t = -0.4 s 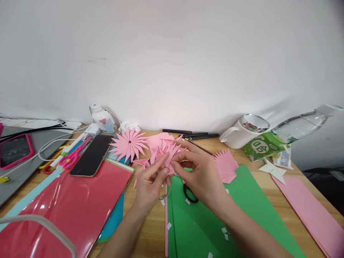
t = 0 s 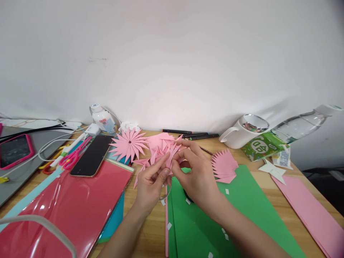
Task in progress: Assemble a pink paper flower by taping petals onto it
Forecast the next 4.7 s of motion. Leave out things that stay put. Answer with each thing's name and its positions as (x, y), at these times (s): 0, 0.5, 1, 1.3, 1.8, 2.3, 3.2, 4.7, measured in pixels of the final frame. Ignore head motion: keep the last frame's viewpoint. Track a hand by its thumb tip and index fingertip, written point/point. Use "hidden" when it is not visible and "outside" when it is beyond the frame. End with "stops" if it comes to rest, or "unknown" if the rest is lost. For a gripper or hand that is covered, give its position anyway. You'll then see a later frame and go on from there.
left hand: (172, 169)/(171, 152) (171, 168)/(170, 152) (169, 165)/(155, 144) (169, 166)/(159, 149) (170, 167)/(165, 156) (172, 167)/(169, 162) (170, 165)/(167, 174) (168, 166)/(170, 172)
right hand: (175, 161)/(173, 165) (181, 157)/(178, 160) (205, 147)/(199, 151) (173, 157)/(173, 148) (171, 155)/(170, 148) (171, 150)/(176, 155) (172, 161)/(170, 143) (168, 159)/(167, 140)

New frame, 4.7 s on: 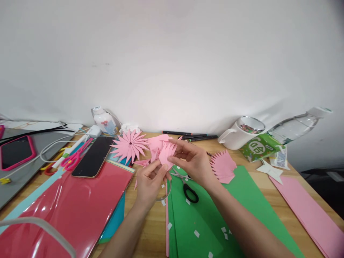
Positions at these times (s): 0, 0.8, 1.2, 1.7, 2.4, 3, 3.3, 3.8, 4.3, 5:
left hand: (168, 166)/(170, 172) (169, 165)/(169, 173) (170, 166)/(171, 175) (173, 168)/(173, 180) (164, 165)/(166, 171) (170, 165)/(171, 174) (169, 166)/(166, 175) (171, 166)/(166, 175) (173, 166)/(167, 176) (165, 164)/(164, 172)
right hand: (168, 159)/(167, 141) (168, 157)/(168, 141) (169, 158)/(169, 143) (172, 162)/(176, 152) (166, 160)/(168, 157) (166, 156)/(172, 154) (165, 156)/(171, 159) (168, 155)/(174, 154) (168, 156)/(175, 156) (167, 158)/(170, 156)

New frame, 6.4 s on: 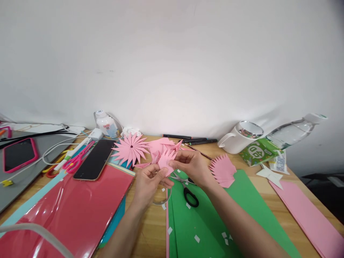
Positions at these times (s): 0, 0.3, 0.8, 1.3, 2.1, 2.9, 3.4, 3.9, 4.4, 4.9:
right hand: (167, 165)/(174, 166) (165, 168)/(172, 167) (167, 161)/(170, 160) (169, 162)/(173, 150) (166, 165)/(170, 164) (167, 167)/(171, 166) (168, 166)/(170, 166) (169, 167)/(171, 166) (172, 171)/(174, 173) (172, 171)/(162, 171)

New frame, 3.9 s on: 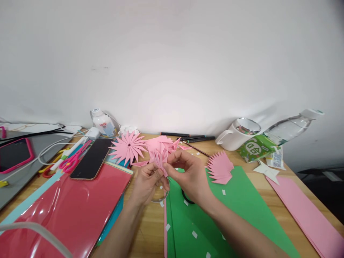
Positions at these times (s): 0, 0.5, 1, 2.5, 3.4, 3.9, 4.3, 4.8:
left hand: (166, 169)/(166, 175) (164, 172)/(169, 173) (164, 172)/(166, 170) (167, 169)/(164, 172) (162, 169)/(160, 165) (161, 169)/(162, 173) (160, 168)/(159, 174) (159, 167)/(159, 168)
right hand: (165, 165)/(168, 164) (168, 169)/(171, 171) (168, 170)/(158, 170) (170, 168)/(165, 175) (168, 166)/(160, 168) (169, 166)/(163, 171) (168, 167)/(164, 171) (167, 166)/(163, 168)

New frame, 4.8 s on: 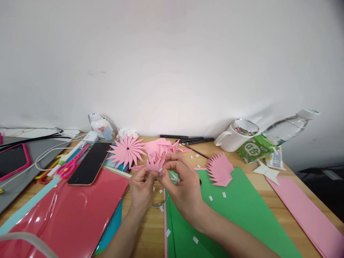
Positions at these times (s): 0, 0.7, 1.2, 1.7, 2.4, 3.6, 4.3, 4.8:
partly assembled pink paper flower: (155, 162) (156, 159) (163, 164) (161, 161) (166, 162) (158, 159) (159, 159) (166, 161)
left hand: (158, 170)/(158, 172) (162, 167)/(161, 172) (168, 170)/(165, 179) (165, 169)/(163, 174) (169, 171)/(169, 174) (165, 169)/(165, 173) unknown
right hand: (166, 170)/(162, 172) (166, 159)/(167, 154) (164, 158)/(170, 163) (164, 162)/(170, 157) (163, 164)/(170, 165) (163, 174)/(163, 166) (159, 176)/(166, 163) (161, 172)/(169, 169)

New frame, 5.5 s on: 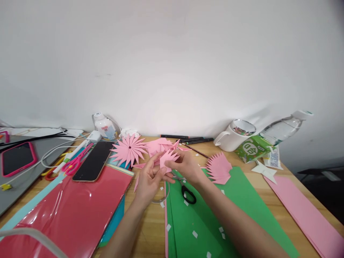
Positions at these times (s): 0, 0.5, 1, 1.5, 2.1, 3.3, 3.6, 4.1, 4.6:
partly assembled pink paper flower: (169, 159) (170, 160) (145, 154) (150, 155) (148, 155) (149, 155) (138, 152) (145, 156) (148, 157)
thin white tape roll: (160, 190) (160, 190) (160, 190) (153, 184) (153, 172) (162, 177) (176, 189) (161, 175) (162, 175)
black-handled scissors: (185, 186) (185, 186) (185, 186) (183, 185) (179, 183) (183, 192) (192, 178) (178, 182) (179, 180)
left hand: (169, 167)/(162, 152) (170, 168)/(166, 153) (150, 158)/(150, 161) (150, 161)/(151, 167) (153, 160)/(151, 163) (154, 160)/(153, 165) (146, 160)/(147, 168) (148, 164)/(152, 165) (147, 165)/(150, 164)
right hand: (165, 163)/(168, 163) (166, 161)/(168, 161) (173, 173)/(166, 174) (166, 185)/(159, 185) (182, 186)/(171, 183) (172, 190)/(178, 189) (180, 174)/(184, 174) (168, 182)/(171, 172) (165, 177)/(170, 170)

